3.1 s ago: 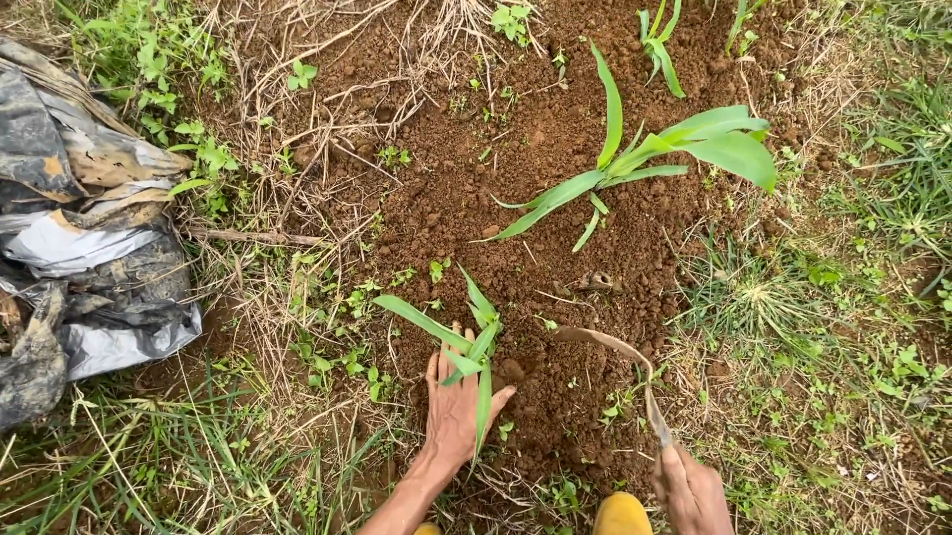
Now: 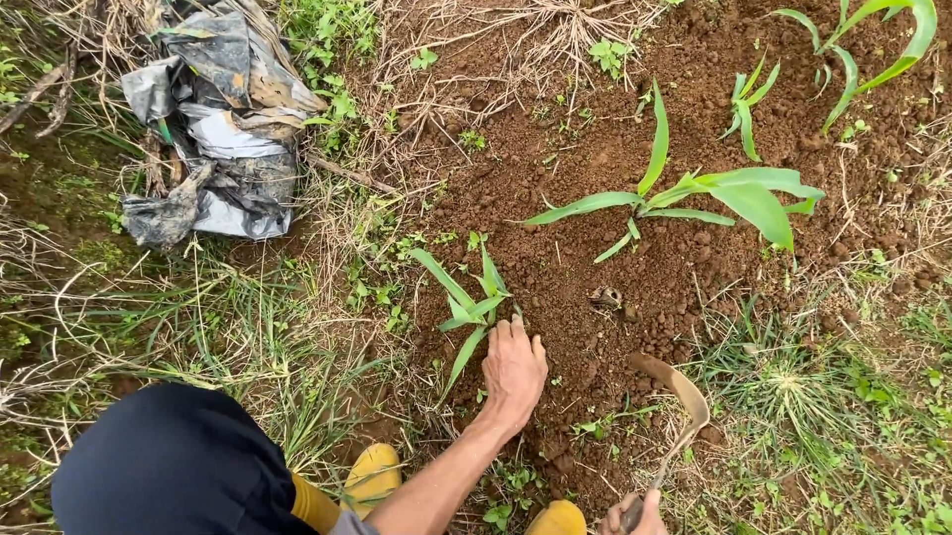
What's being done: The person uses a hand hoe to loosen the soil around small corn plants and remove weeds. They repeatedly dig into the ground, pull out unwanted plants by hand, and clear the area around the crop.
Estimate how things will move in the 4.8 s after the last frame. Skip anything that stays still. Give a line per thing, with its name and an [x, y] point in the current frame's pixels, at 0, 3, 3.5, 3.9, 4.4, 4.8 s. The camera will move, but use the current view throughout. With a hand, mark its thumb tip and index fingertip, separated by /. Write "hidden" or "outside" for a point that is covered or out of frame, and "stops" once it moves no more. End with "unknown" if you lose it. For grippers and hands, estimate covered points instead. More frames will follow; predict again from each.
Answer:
hand hoe with curved metal blade and wooden handle: [687, 435] hidden [653, 449] [674, 387] [685, 393] [712, 424]
left hand: [534, 340]/[514, 317] [446, 277]/[458, 255] [516, 241]/[537, 224] [534, 251]/[547, 264] [560, 255]/[577, 245] [535, 237]/[548, 248]

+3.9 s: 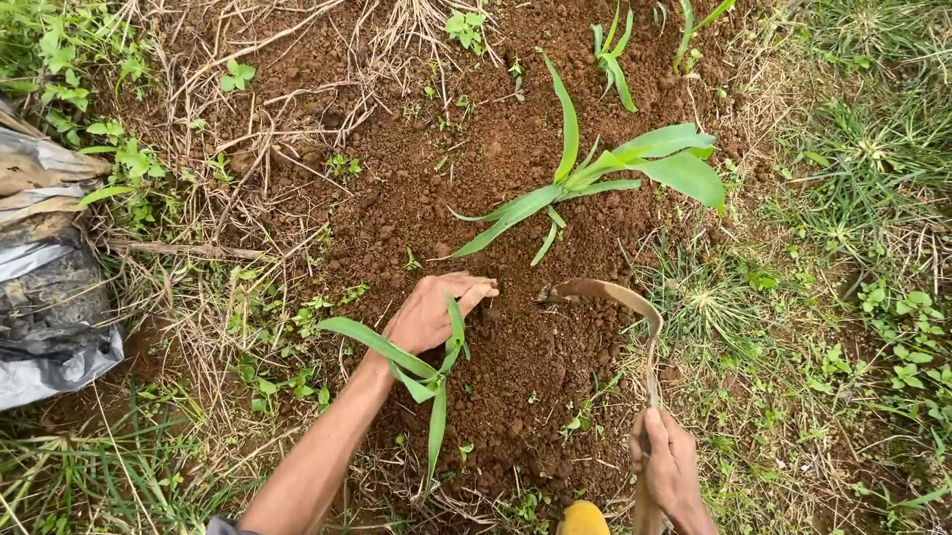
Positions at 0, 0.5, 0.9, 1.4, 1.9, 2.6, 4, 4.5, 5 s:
hand hoe with curved metal blade and wooden handle: [652, 364] [668, 370] [688, 381] [635, 424] [660, 430] [686, 418] [682, 415] [562, 401] [589, 380]
left hand: [486, 291]/[497, 293] [504, 276]/[518, 260] [480, 274]/[494, 277] [518, 523]/[495, 517] [535, 438]/[557, 418] [524, 356]/[501, 389] [478, 384]/[489, 335] [455, 416]/[426, 384] [416, 361]/[410, 320]
right hand: [652, 416]/[633, 438] [666, 423]/[643, 444] [676, 424]/[654, 445] [642, 483]/[629, 516] [667, 483]/[656, 518] [691, 469]/[681, 512] [680, 477]/[667, 508] [578, 469]/[578, 484] [597, 443]/[598, 455]

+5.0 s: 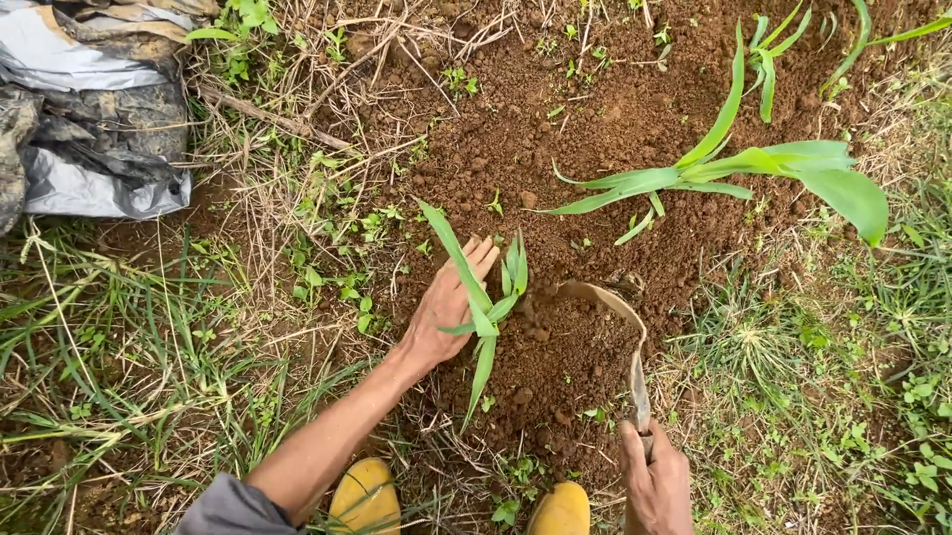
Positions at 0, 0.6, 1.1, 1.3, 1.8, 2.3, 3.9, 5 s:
hand hoe with curved metal blade and wooden handle: [637, 372] [641, 324] [686, 420] [595, 456] [631, 429] [624, 358] [659, 333] [591, 155]
left hand: [487, 296]/[493, 255] [496, 260]/[516, 233] [474, 394]/[443, 320] [482, 439]/[443, 332] [494, 383]/[456, 277] [529, 252]/[546, 231] unknown
right hand: [629, 432]/[622, 444] [628, 384]/[627, 404] [680, 482]/[671, 494] [624, 509]/[627, 500] [637, 483]/[628, 484] [630, 416]/[620, 415] [659, 385]/[645, 408] [596, 228]/[600, 263]

